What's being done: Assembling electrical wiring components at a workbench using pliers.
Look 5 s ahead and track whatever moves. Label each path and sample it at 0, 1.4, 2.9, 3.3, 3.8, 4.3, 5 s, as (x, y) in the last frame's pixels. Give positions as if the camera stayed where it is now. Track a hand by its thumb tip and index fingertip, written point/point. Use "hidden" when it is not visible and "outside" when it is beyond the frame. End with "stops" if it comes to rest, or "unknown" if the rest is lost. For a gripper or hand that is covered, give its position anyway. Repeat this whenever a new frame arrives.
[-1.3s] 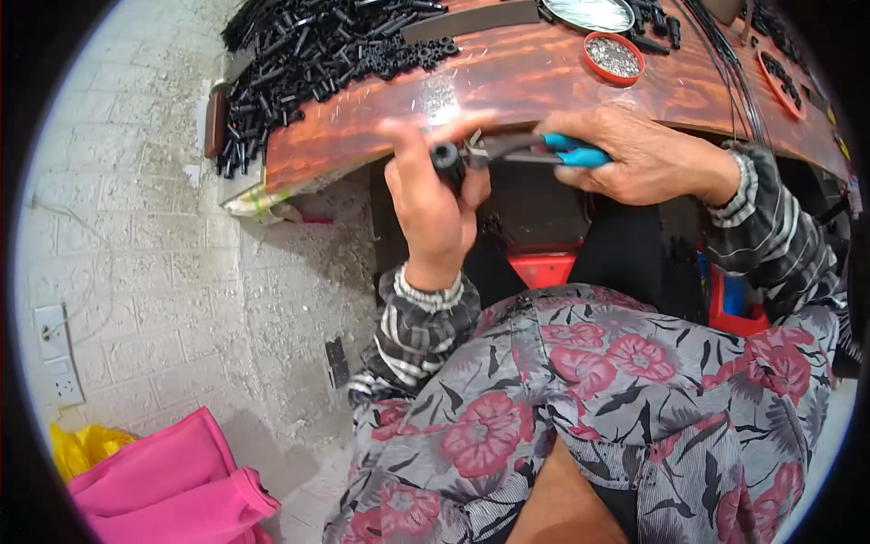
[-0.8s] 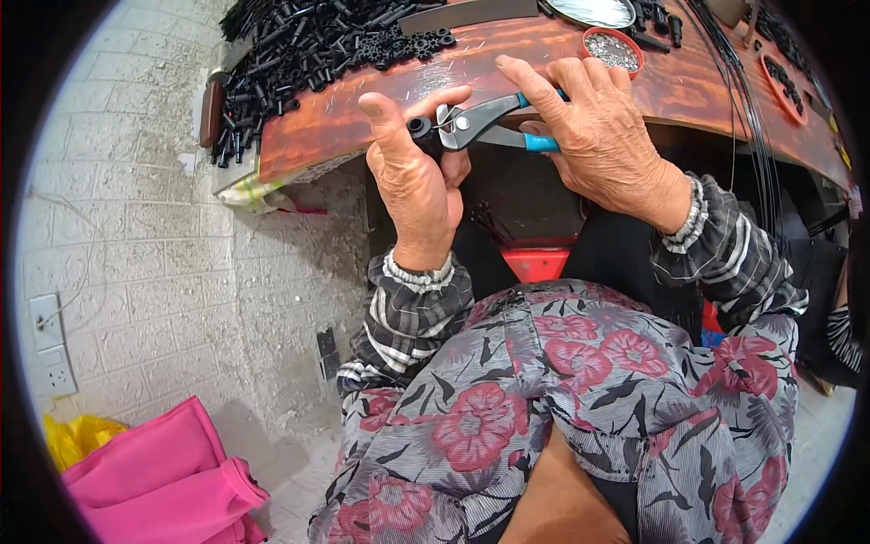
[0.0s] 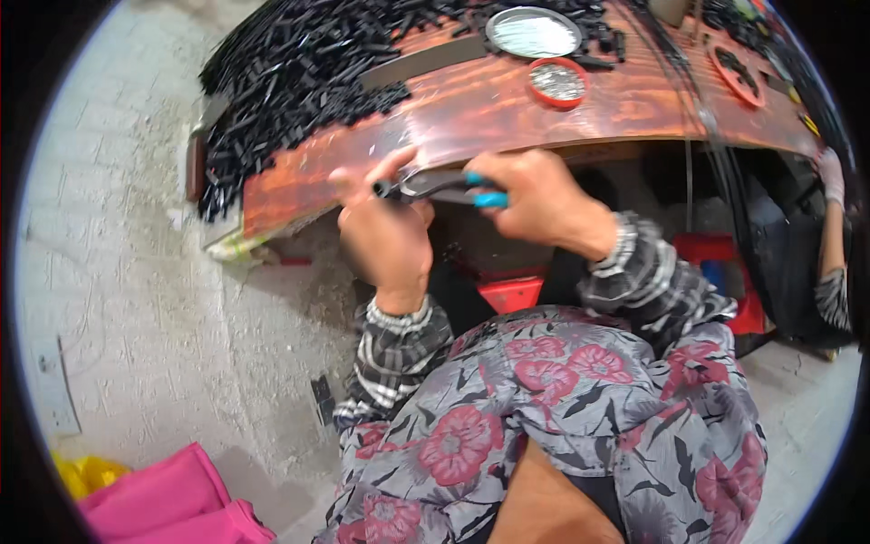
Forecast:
blue-handled pliers: (455, 188) (509, 61) (510, 99) (511, 99) (515, 98) (519, 100) (527, 96)
rib assembly with black plastic sleeve: (390, 194) (428, 185) (447, 183) (453, 183) (455, 183) (461, 177) (466, 180)
left hand: (337, 196)/(422, 174) (431, 197)/(465, 187) (404, 164)/(467, 143) (409, 166)/(469, 143) (412, 164)/(472, 142) (418, 161)/(477, 149) (431, 157)/(485, 138)
right hand: (496, 207)/(487, 187) (552, 81)/(542, 70) (483, 160)/(475, 143) (488, 163)/(474, 147) (489, 171)/(476, 152) (488, 106)/(477, 98) (493, 161)/(486, 140)

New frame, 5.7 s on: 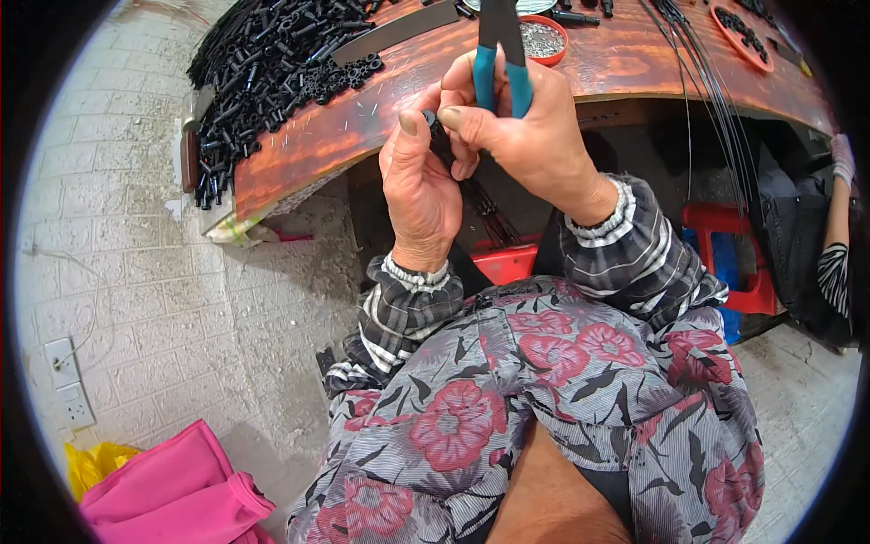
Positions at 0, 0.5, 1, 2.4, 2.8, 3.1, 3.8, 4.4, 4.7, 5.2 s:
blue-handled pliers: (500, 52) (499, 112) (459, 143) (440, 136) (451, 45) (442, 63) stops
rib assembly with black plastic sleeve: (440, 140) (395, 164) (396, 166) (377, 155) (174, 228) (208, 292) hidden hidden hidden hidden
bundle of thin black ribs: (704, 82) (704, 82) (704, 82) (704, 82) (704, 82) (704, 82) (681, 34) (707, 29) (705, 59) (707, 49)
left hand: (406, 120)/(455, 93) (340, 145)/(433, 115) (351, 147)/(445, 137) (335, 130)/(433, 129) (145, 268)/(188, 192) (79, 366)/(102, 325) (357, 284)/(374, 294) (374, 278)/(379, 281) (362, 253)/(368, 254) (389, 210)/(400, 204)
right hand: (457, 125)/(461, 104) (524, 144)/(538, 128) (530, 143)/(499, 106) (517, 125)/(525, 120) (487, 83)/(489, 74) (573, 55)/(588, 50) (685, 105)/(694, 100) (704, 118)/(706, 118) (724, 105)/(730, 121) (731, 103)/(730, 101)

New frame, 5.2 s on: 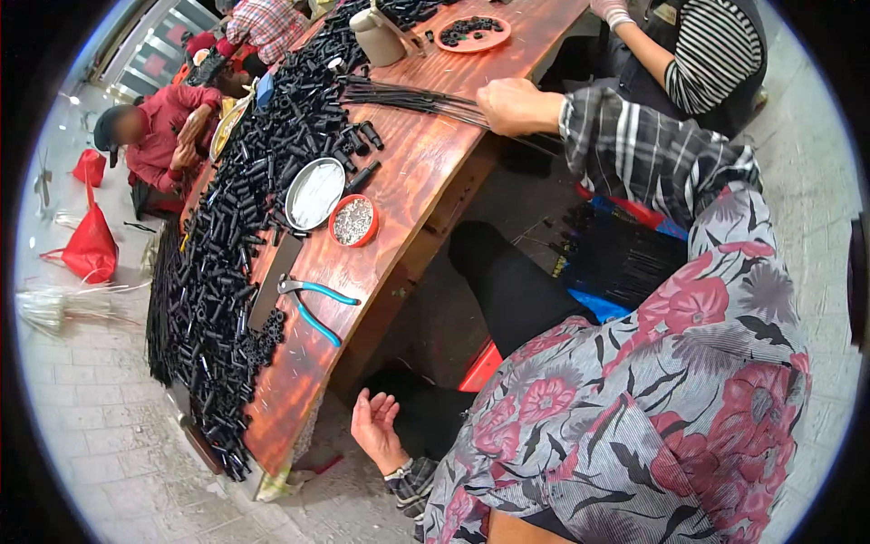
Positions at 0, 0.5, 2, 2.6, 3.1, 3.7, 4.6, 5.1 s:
blue-handled pliers: (314, 301) (314, 301) (306, 300) (304, 415) stops
bundle of thin black ribs: (455, 106) (458, 100) (336, 96) (212, 404) (229, 448) (236, 449) (267, 523) (258, 494)
left hand: (369, 415)/(374, 404) (375, 416)/(382, 406) (362, 303)/(342, 295) (272, 428)/(273, 393) (245, 437)/(220, 400) (207, 461)/(218, 404) (267, 473)/(231, 448) (259, 483)/(226, 460)
right hand: (505, 122)/(505, 119) (501, 129)/(518, 127) (363, 111)/(374, 134) (329, 389)/(319, 383) (357, 452)/(358, 437) (338, 417)/(315, 410) unknown

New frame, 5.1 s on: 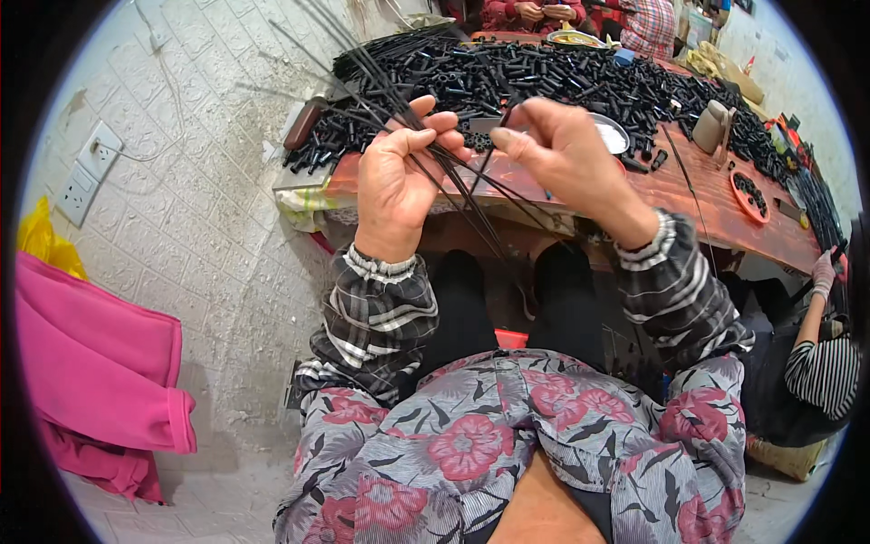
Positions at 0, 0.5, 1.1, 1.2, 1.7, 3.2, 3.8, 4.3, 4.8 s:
bundle of thin black ribs: (428, 143) (444, 150) (420, 167) (420, 165) (433, 170) (455, 147) (445, 149) (478, 146) (507, 129)
left hand: (433, 144)/(436, 111) (461, 157)/(474, 136) (407, 132)/(423, 123) (410, 132)/(424, 122) (437, 147)/(456, 131) (472, 134)/(488, 121) (472, 142)/(488, 132) (471, 100)/(499, 107) (507, 96)/(529, 103)
right hand: (512, 141)/(531, 150) (438, 117)/(482, 158) (555, 284)/(566, 291) (555, 289)/(563, 295) (478, 133)/(478, 141) (517, 164)/(518, 190) (516, 161)/(511, 175) (497, 204)/(476, 222) (521, 198)/(500, 193)

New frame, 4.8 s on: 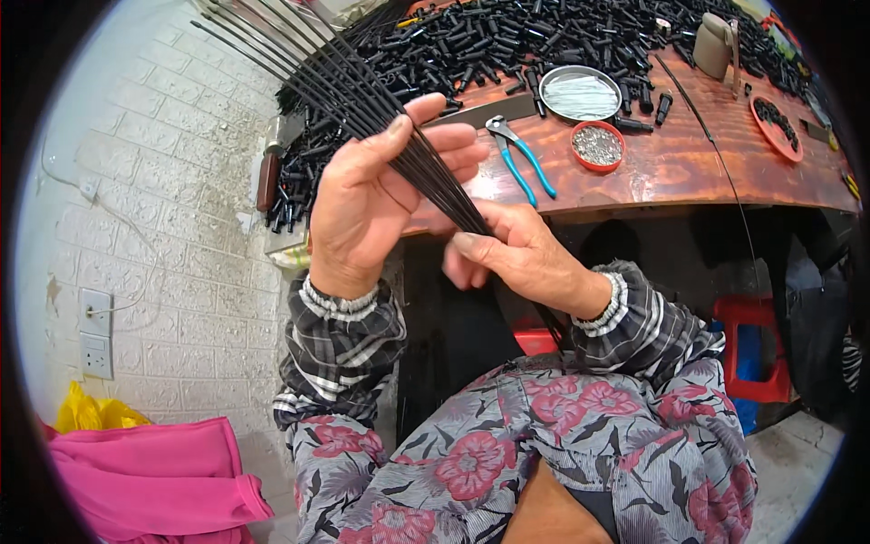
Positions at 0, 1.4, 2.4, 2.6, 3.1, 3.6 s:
blue-handled pliers: (517, 154) (517, 154) (517, 154) (517, 154) (523, 142) (535, 142)
bundle of thin black ribs: (424, 166) (450, 120) (453, 208) (453, 209) (463, 168) (461, 168)
left hand: (402, 128)/(444, 112) (447, 39)/(471, 27) (445, 180)/(445, 132) (424, 166)/(435, 125) (429, 130)/(450, 119) (447, 126)/(464, 114)
right hand: (468, 251)/(447, 242) (476, 185)/(491, 188) (516, 281)/(514, 270) (517, 281)/(514, 268) (538, 202)/(545, 180) (558, 183)/(561, 160)

